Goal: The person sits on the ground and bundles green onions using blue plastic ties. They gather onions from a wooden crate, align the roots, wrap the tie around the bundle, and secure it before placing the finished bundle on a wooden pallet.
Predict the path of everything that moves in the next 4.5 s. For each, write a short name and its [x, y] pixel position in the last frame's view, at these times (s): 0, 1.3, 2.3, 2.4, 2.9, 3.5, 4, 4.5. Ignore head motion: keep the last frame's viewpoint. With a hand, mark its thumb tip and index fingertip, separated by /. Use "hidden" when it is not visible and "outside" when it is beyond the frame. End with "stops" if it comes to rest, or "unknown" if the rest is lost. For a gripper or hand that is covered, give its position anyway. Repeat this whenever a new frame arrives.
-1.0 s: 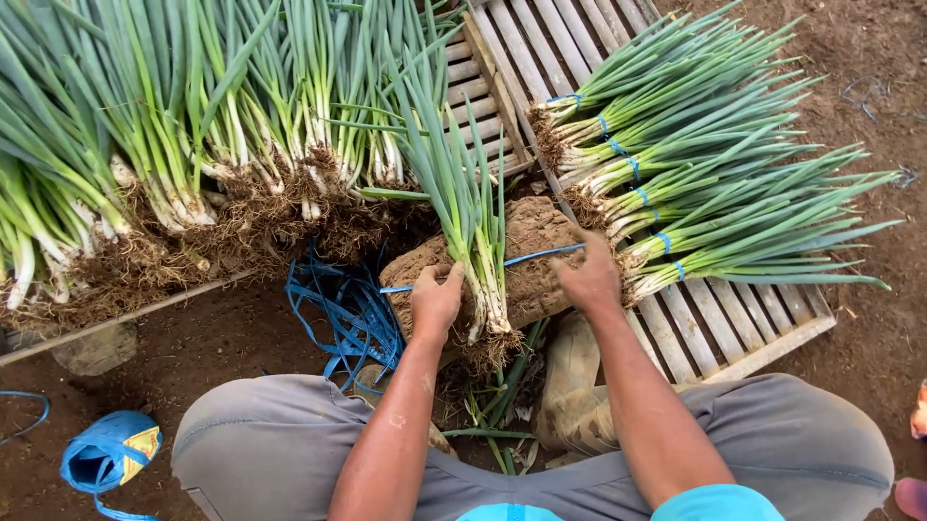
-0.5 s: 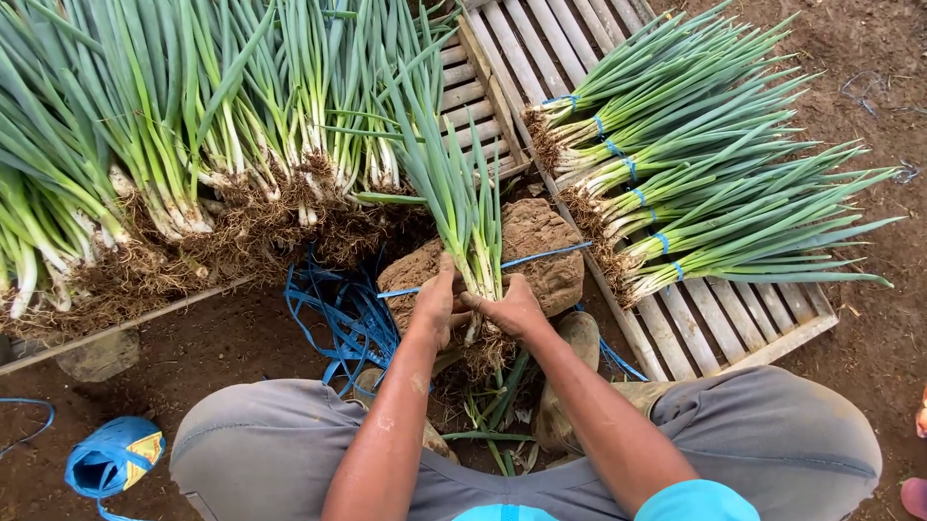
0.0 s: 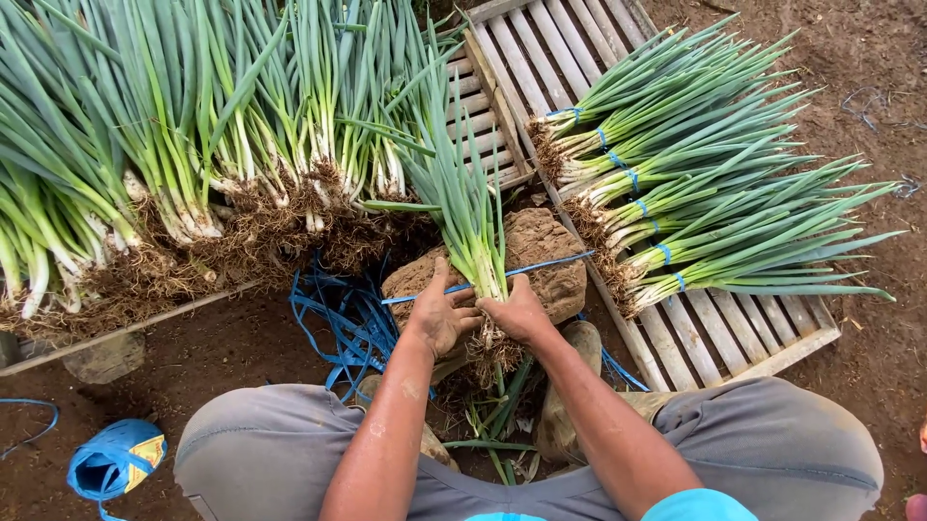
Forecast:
untied bunch of green onions: [465, 224] [410, 208] [384, 210] [374, 198] [337, 168] [272, 172] [350, 183] [368, 194]
left hand: [437, 257]/[453, 279] [468, 271]/[468, 235] [445, 264]/[450, 229] [438, 249]/[440, 211] [409, 220]/[411, 184] [347, 200]/[353, 177] [451, 214]/[441, 212] [428, 221]/[431, 236]
right hand: [479, 305]/[510, 286] [558, 258]/[548, 248] [518, 298]/[533, 295] [534, 268]/[532, 270] [480, 336]/[480, 312] [503, 373]/[526, 366] [459, 359]/[461, 312] [460, 346]/[451, 322]

